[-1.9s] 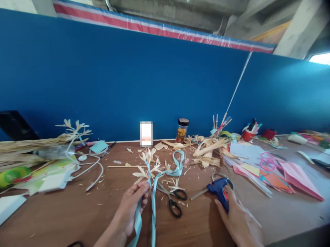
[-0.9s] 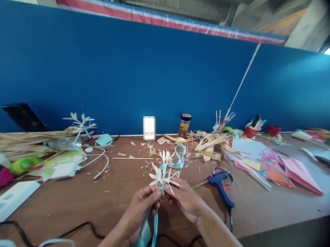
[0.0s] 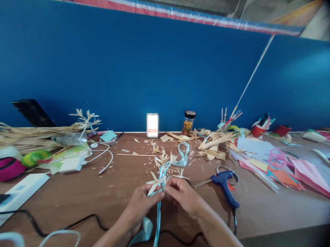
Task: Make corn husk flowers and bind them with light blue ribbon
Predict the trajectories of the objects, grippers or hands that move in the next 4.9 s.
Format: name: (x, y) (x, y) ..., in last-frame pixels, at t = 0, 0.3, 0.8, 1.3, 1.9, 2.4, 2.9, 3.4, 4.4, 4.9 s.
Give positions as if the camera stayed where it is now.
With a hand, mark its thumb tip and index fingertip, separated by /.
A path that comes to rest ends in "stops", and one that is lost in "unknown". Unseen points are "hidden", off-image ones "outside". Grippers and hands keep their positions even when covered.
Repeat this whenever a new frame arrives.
blue hot glue gun: (224, 181) (224, 181) (224, 181) (224, 181) (224, 181) (225, 180) (232, 173) (195, 171) (175, 177) (175, 178)
corn husk flower sprig with light blue ribbon: (162, 180) (162, 181) (161, 181) (161, 180) (159, 174) (156, 168) (154, 168) (154, 171) (150, 170) (150, 170)
left hand: (166, 192)/(166, 194) (162, 189)/(163, 196) (156, 194)/(164, 196) (166, 193)/(163, 195) (161, 183)/(160, 188) (159, 176)/(157, 176) (158, 177)/(157, 177) (156, 176)/(156, 177) stops
right hand: (164, 186)/(166, 190) (164, 186)/(167, 191) (164, 187)/(167, 192) (165, 186)/(167, 191) (182, 191)/(179, 189) (223, 192)/(229, 187) (234, 189)/(238, 179) (201, 184)/(196, 183) (179, 189)/(176, 188) (179, 189)/(176, 187)

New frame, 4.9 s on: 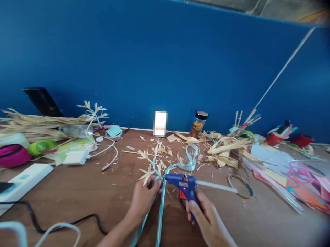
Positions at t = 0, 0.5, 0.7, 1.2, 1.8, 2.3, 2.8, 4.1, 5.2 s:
right hand: (189, 199)/(184, 195) (188, 199)/(183, 195) (190, 199)/(185, 198) (190, 199)/(185, 196) (191, 196)/(186, 208) (192, 197)/(186, 206) (190, 197)/(185, 204) (191, 194)/(186, 196) (188, 194)/(184, 204)

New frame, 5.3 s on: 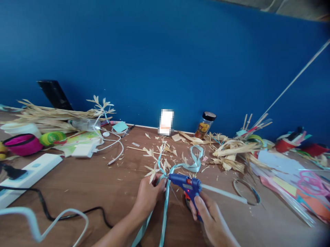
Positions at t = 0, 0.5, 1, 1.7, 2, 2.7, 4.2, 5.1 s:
blue hot glue gun: (190, 187) (190, 188) (190, 187) (189, 188) (188, 187) (196, 183) (190, 186) (188, 187)
right hand: (194, 196)/(189, 204) (195, 197)/(190, 204) (194, 196)/(190, 204) (194, 199)/(190, 202) (193, 199)/(190, 201) (205, 187)/(193, 198) (196, 194)/(193, 209) (193, 195)/(191, 208)

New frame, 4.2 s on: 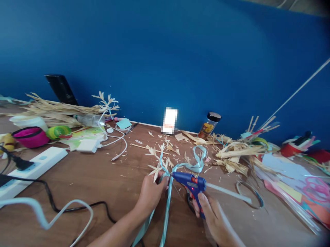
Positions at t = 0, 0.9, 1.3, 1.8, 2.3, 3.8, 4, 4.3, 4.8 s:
blue hot glue gun: (194, 186) (192, 187) (194, 187) (193, 187) (193, 187) (263, 202) (257, 199) (318, 222) (318, 222)
corn husk flower sprig with light blue ribbon: (163, 169) (163, 169) (164, 169) (163, 169) (164, 169) (167, 166) (166, 165) (174, 172) (173, 173)
left hand: (169, 177)/(168, 183) (169, 176)/(168, 183) (170, 177)/(169, 183) (169, 176)/(168, 183) (169, 175)/(169, 181) (173, 176)/(171, 177) (172, 175)/(170, 177) (178, 187)/(175, 192) (174, 188)/(171, 193)
right hand: (199, 194)/(196, 209) (197, 195)/(194, 208) (198, 195)/(195, 208) (197, 194)/(195, 207) (198, 195)/(195, 207) (255, 204)/(259, 202) (251, 207)/(257, 202) (240, 203)/(231, 196) (201, 153)/(197, 139)

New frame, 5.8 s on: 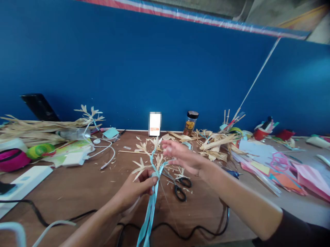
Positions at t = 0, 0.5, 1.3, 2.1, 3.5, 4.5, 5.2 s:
corn husk flower sprig with light blue ribbon: (155, 169) (161, 172) (159, 171) (160, 169) (155, 170) (154, 174) (153, 173)
left hand: (158, 178)/(156, 179) (164, 185)/(162, 188) (164, 180)/(164, 179) (162, 178)/(162, 179) (159, 177)/(158, 182) (158, 183)/(158, 183) (159, 182)/(160, 181)
right hand: (166, 150)/(163, 142) (164, 171)/(157, 155) (158, 171)/(157, 168) (159, 170)/(162, 170) (153, 172)/(158, 170) (152, 173)/(157, 173) (154, 171)/(155, 171)

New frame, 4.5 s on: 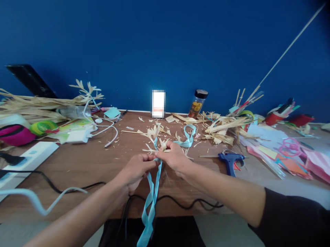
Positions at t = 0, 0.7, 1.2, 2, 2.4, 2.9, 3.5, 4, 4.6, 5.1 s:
left hand: (161, 162)/(161, 162) (162, 161)/(163, 160) (161, 162)/(160, 163) (160, 166)/(160, 169) (163, 168)/(161, 172) (163, 166)/(161, 170) (161, 162)/(155, 167) (162, 163)/(158, 166) stops
right hand: (155, 153)/(161, 153) (157, 150)/(158, 151) (158, 154)/(160, 151) (159, 160)/(161, 159) (160, 162)/(162, 163) (159, 161)/(159, 160) (158, 151)/(157, 160) (155, 153)/(158, 159) stops

